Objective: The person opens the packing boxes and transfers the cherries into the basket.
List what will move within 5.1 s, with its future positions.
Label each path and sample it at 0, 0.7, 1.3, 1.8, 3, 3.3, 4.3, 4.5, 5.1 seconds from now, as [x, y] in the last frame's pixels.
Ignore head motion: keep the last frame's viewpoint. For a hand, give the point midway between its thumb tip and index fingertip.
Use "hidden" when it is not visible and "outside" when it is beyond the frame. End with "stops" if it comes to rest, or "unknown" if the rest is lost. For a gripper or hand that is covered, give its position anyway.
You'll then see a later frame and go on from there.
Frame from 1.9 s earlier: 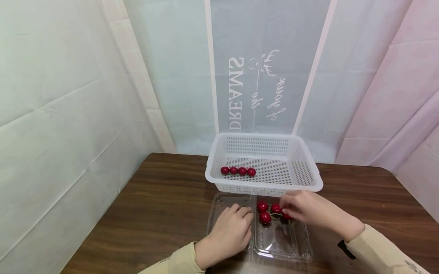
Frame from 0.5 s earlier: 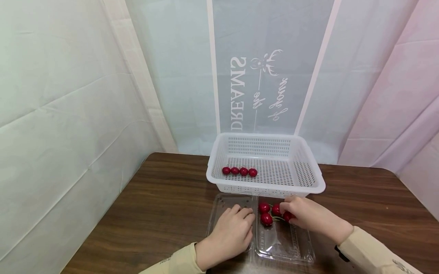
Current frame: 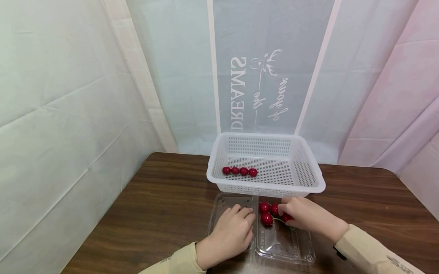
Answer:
red cherry: [287, 217] [286, 217] [287, 217] [286, 216] [288, 205] [288, 201] [288, 186] [286, 184] [282, 176]
right hand: [289, 223] [287, 224] [287, 224] [287, 222] [290, 212] [290, 208] [290, 192] [289, 190] [283, 182]

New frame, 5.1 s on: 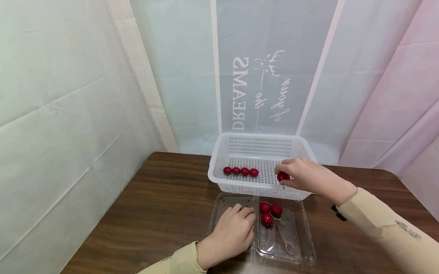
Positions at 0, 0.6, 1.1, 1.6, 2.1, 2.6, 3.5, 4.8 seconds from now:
red cherry: [283, 177] [277, 167] [272, 163] [267, 160] [264, 158] [261, 158] [262, 162] [263, 168]
right hand: [284, 182] [278, 173] [272, 169] [268, 166] [265, 163] [263, 163] [264, 167] [266, 172]

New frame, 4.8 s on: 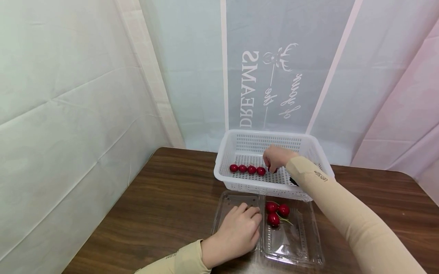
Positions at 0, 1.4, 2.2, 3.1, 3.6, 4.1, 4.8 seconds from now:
right hand: [274, 171] [272, 173] [270, 170] [274, 164] [278, 166] [282, 171] [287, 182]

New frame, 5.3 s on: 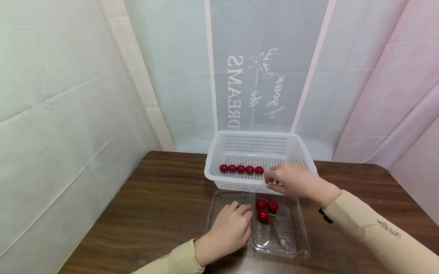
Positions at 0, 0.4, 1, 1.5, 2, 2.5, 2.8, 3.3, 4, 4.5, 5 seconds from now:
right hand: [273, 188] [273, 198] [277, 209] [277, 209] [277, 207] [277, 212] [278, 214] [277, 215] [277, 214] [279, 213] [280, 209]

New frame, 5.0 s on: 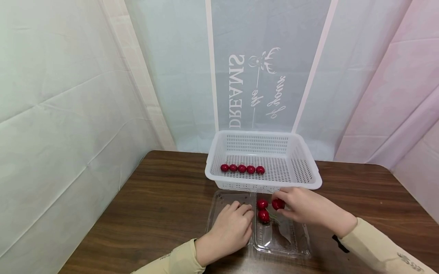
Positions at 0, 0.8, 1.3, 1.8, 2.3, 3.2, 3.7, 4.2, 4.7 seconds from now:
red cherry: [278, 204] [280, 197] [282, 193] [283, 182] [280, 173] [271, 161] [269, 159] [266, 158] [264, 158]
right hand: [281, 210] [283, 202] [284, 199] [285, 188] [282, 179] [274, 166] [272, 163] [270, 161] [268, 160]

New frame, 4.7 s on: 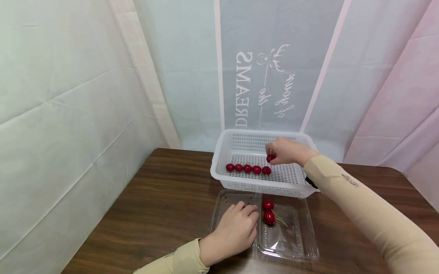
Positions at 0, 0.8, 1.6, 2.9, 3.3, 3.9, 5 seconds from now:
red cherry: [271, 158] [272, 159] [275, 164] [275, 170] stops
right hand: [275, 161] [276, 161] [280, 167] [281, 172] [280, 172] [280, 172] [280, 161]

